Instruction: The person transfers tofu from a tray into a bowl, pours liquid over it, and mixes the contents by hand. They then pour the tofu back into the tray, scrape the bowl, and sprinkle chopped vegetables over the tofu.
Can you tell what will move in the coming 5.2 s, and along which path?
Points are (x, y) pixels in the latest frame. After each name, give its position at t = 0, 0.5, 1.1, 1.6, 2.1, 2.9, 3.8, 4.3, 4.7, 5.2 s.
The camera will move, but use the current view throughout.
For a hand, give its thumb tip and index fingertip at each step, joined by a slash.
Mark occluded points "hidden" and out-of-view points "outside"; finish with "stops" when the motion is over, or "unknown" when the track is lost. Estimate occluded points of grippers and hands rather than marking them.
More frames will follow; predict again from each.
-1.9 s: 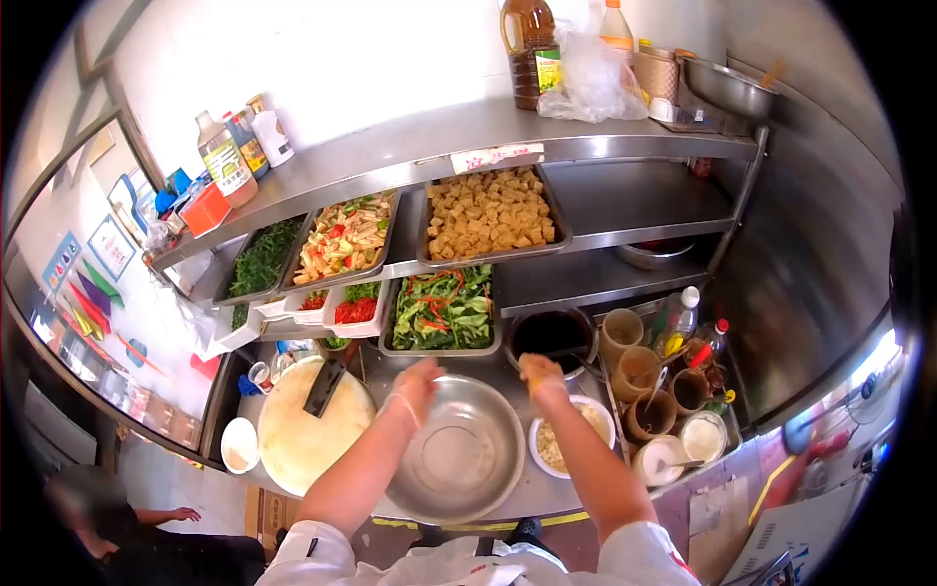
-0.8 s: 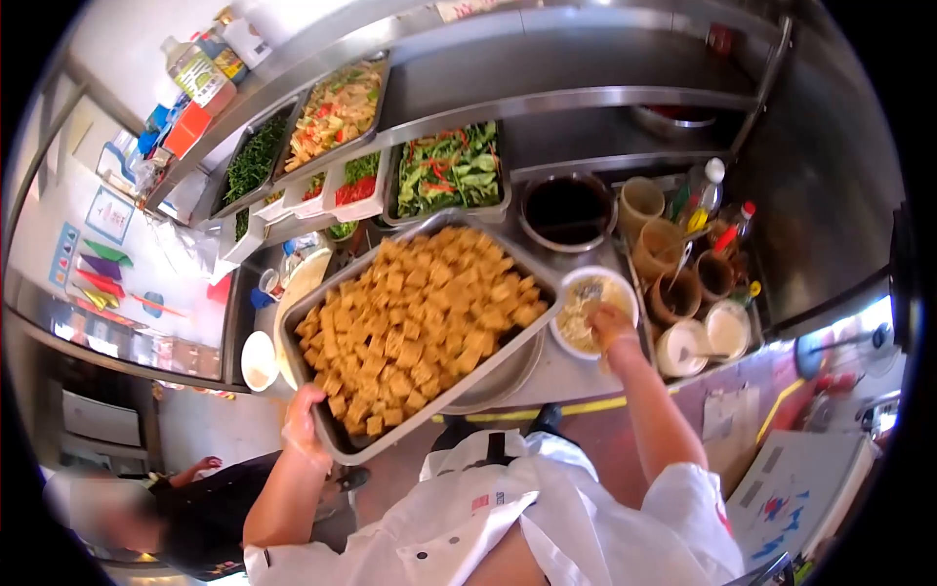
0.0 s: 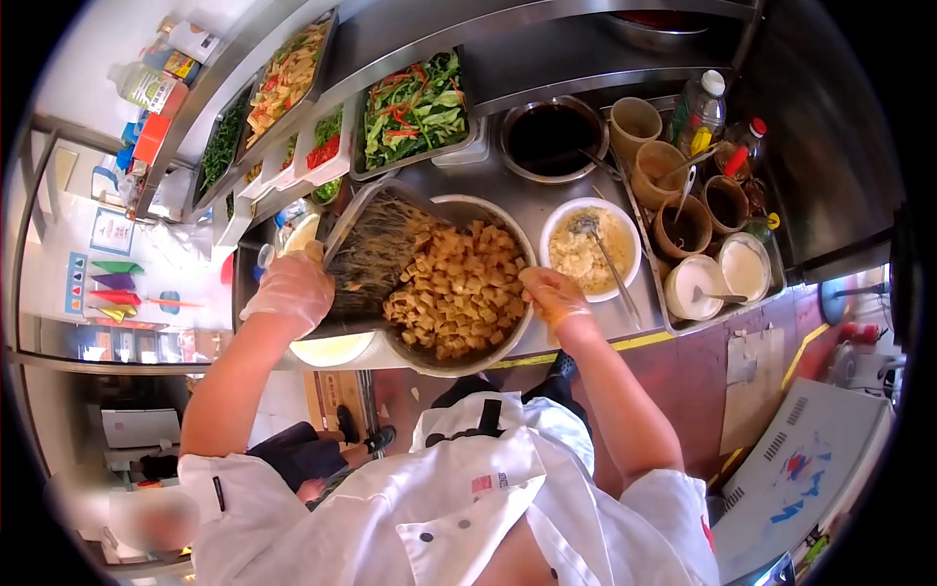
rectangular steel tray: (378, 261) (374, 270) (340, 289) (355, 285) (363, 297) (358, 290) (366, 303) (338, 306) (321, 300) (321, 290)
pile of fried tofu cubes: (457, 289) (460, 292) (487, 298) (487, 298) (487, 298) (487, 298) (487, 298) (454, 298) (457, 296) (462, 291)
left hand: (326, 280)/(317, 274) (295, 318)/(293, 292) (266, 326)/(262, 320) (290, 319)/(291, 319) (309, 341)/(306, 340) (310, 334)/(314, 333) (327, 359)/(337, 352) (319, 365)/(328, 360) (314, 347)/(325, 348) (273, 340)/(282, 331)
right hand: (526, 278)/(522, 279) (470, 300)/(470, 297) (394, 282)/(450, 259) (373, 237)/(417, 190) (398, 256)/(420, 246) (396, 308)/(425, 294) (414, 307)/(455, 286) (412, 282)/(433, 281) (424, 284)/(439, 276) (428, 298)/(440, 287)

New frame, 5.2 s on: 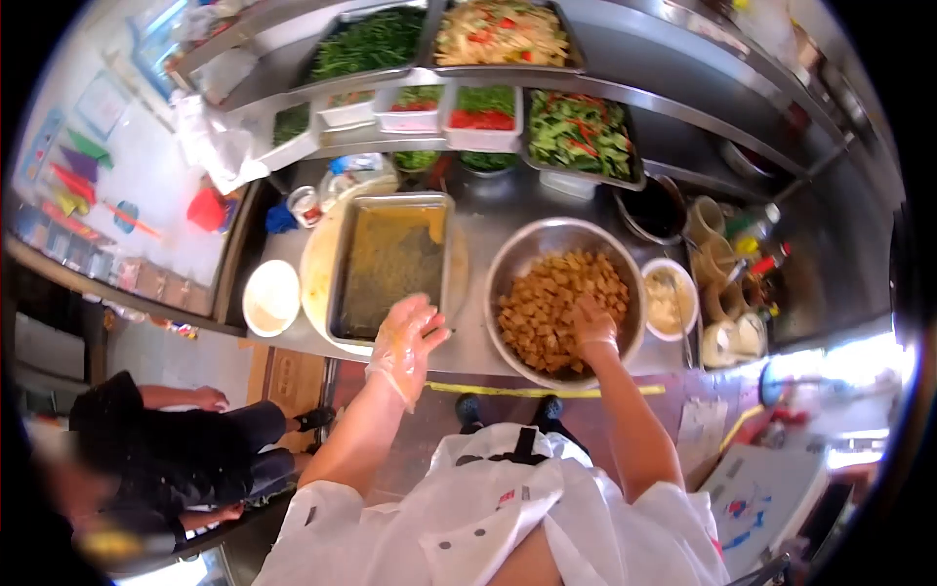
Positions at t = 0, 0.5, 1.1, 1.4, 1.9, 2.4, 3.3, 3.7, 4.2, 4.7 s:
pile of fried tofu cubes: (559, 309) (570, 310) (558, 307) (564, 313) (587, 332) (571, 315) (556, 320) stops
tan plastic seasoning cup: (714, 261) (714, 261) (714, 261) (714, 261) (714, 257) (719, 238) (567, 263) (569, 256) (549, 230) (563, 250)
small metal ladle: (736, 257) (736, 257) (736, 257) (736, 257) (736, 257) (738, 237) (588, 266) (594, 271) (644, 247) (594, 271)
left hand: (426, 309)/(424, 300) (538, 299)/(530, 287) (564, 290)/(554, 286) (701, 267)/(688, 260) (698, 245)/(694, 247) (710, 232)/(693, 227) (544, 258)/(526, 255) (549, 249)/(534, 250) (523, 224)/(513, 226) (539, 244)/(529, 248)
right hand: (576, 306)/(579, 299) (635, 272)/(629, 270) (574, 322)/(568, 319) (598, 335)/(583, 322) (629, 332)/(617, 314) (628, 340)/(615, 338) (602, 257)/(601, 252) (622, 268)/(616, 271) (672, 272)/(670, 261) (626, 271)/(620, 274)

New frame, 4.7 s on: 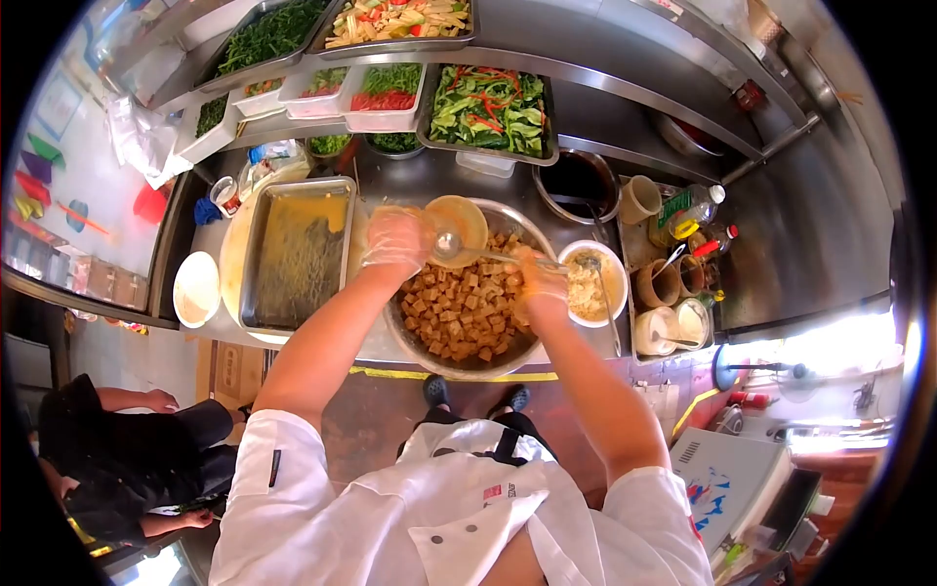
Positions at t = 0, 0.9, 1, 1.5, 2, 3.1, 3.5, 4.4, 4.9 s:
tan plastic seasoning cup: (452, 231) (489, 251) (518, 255) (647, 228) (654, 235) (645, 236) stops
small metal ladle: (485, 253) (507, 260) (539, 262) (672, 234) (677, 237) (669, 237) stops
left hand: (422, 226)/(415, 231) (471, 240)/(452, 241) (508, 242)/(487, 238) (640, 222)/(628, 218) (655, 234)/(638, 238) (424, 259)/(414, 271) (473, 272)/(457, 278) (462, 235)/(449, 231) (448, 260)/(420, 268)
right hand: (520, 254)/(516, 257) (526, 270)/(531, 262) (568, 259)/(558, 262) (712, 304)/(704, 302) (695, 300)/(684, 303) (504, 224)/(512, 238) (467, 243)/(476, 254) (483, 230)/(500, 238) (494, 248)/(523, 263)

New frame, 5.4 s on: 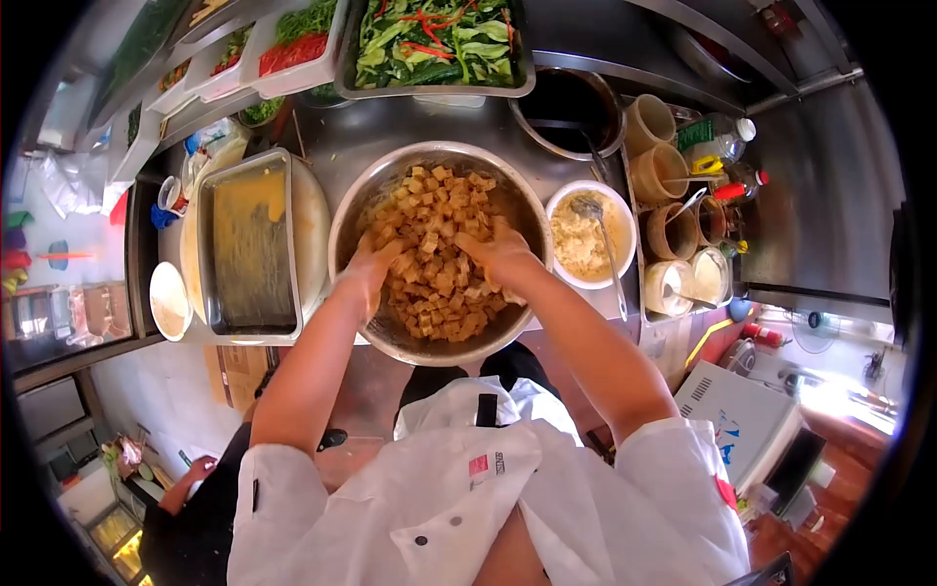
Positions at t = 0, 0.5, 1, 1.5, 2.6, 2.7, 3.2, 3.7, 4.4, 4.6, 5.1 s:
pile of fried tofu cubes: (436, 253) (434, 245) (425, 248) (424, 250) (416, 248) (424, 245) (428, 243) (436, 247) (441, 249) (444, 246) (450, 247)
left hand: (399, 238)/(403, 246) (411, 235)/(398, 230) (425, 231)/(409, 244) (414, 205)/(397, 205) (378, 251)/(390, 255) (392, 252)/(396, 268) (394, 263)/(388, 229) (402, 245)/(413, 222) (415, 212)/(399, 198) (414, 218)/(392, 237) (413, 232)/(414, 242)
right hand: (453, 241)/(476, 229) (411, 263)/(445, 237) (452, 208)/(444, 234) (465, 167)/(473, 198) (428, 192)/(453, 166) (454, 175)/(455, 190) (436, 224)/(453, 195) (417, 215)/(445, 215) (432, 204)/(455, 187) (446, 205)/(483, 212) (458, 224)/(504, 201)

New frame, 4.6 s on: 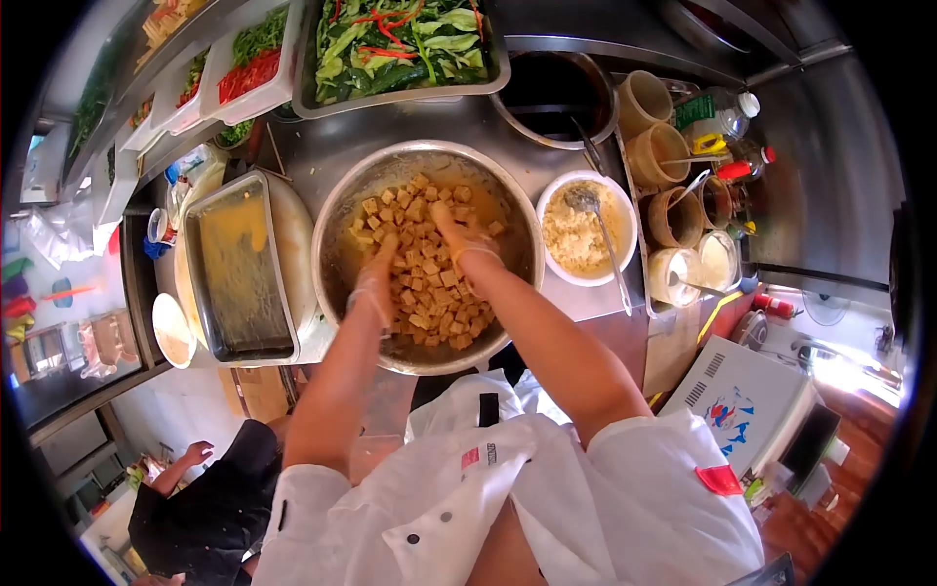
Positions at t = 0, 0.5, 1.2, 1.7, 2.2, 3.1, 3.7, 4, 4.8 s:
pile of fried tofu cubes: (427, 262) (431, 261) (425, 261) (420, 253) (423, 253) (416, 256) (423, 256) (424, 256) (413, 249)
left hand: (395, 234)/(378, 251) (395, 249)/(400, 256) (383, 277)/(416, 276) (384, 252)/(365, 245) (370, 219)/(354, 228) (372, 280)/(384, 275) (402, 196)/(378, 200) (376, 246)/(364, 258) (414, 242)/(422, 235)
right hand: (428, 215)/(471, 214) (442, 235)/(491, 203) (446, 255)/(448, 261) (414, 257)/(449, 240) (463, 171)/(473, 191) (404, 183)/(426, 167) (411, 170)/(422, 195) (475, 209)/(462, 229) (414, 208)/(434, 214)

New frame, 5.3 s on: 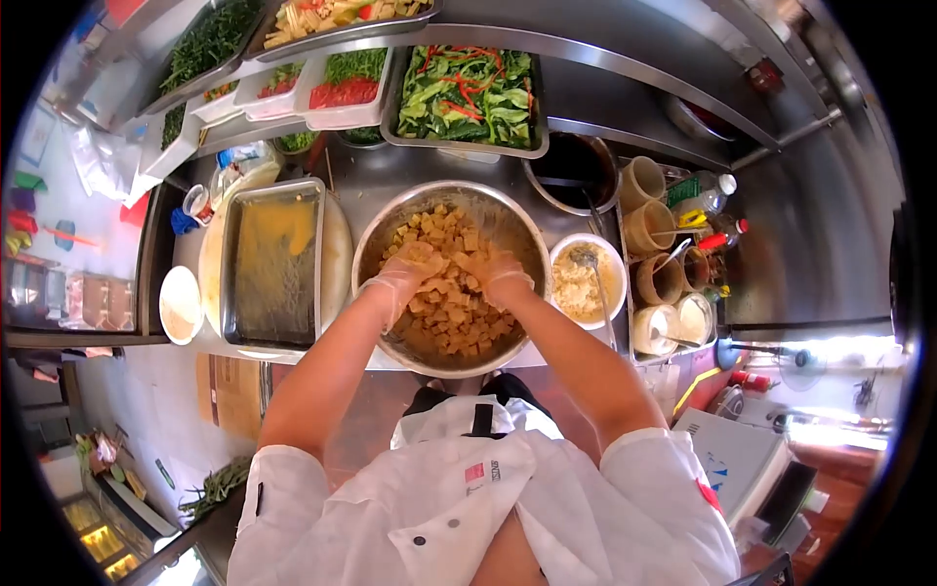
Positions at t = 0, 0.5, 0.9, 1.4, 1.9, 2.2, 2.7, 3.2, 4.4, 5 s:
left hand: (445, 261)/(434, 249) (443, 254)/(440, 227) (431, 260)/(425, 234) (432, 288)/(425, 276) (451, 308)/(454, 271) (444, 348)/(434, 345) (407, 341)/(412, 334) (440, 320)/(442, 308) (418, 297)/(434, 289) (438, 334)/(437, 329)
right hand: (462, 277)/(475, 249) (454, 291)/(488, 231) (449, 289)/(449, 232) (473, 279)/(469, 253) (489, 320)/(477, 269) (480, 331)/(480, 283) (497, 316)/(494, 295) (486, 306)/(477, 269) (470, 313)/(470, 252) (468, 337)/(460, 279)

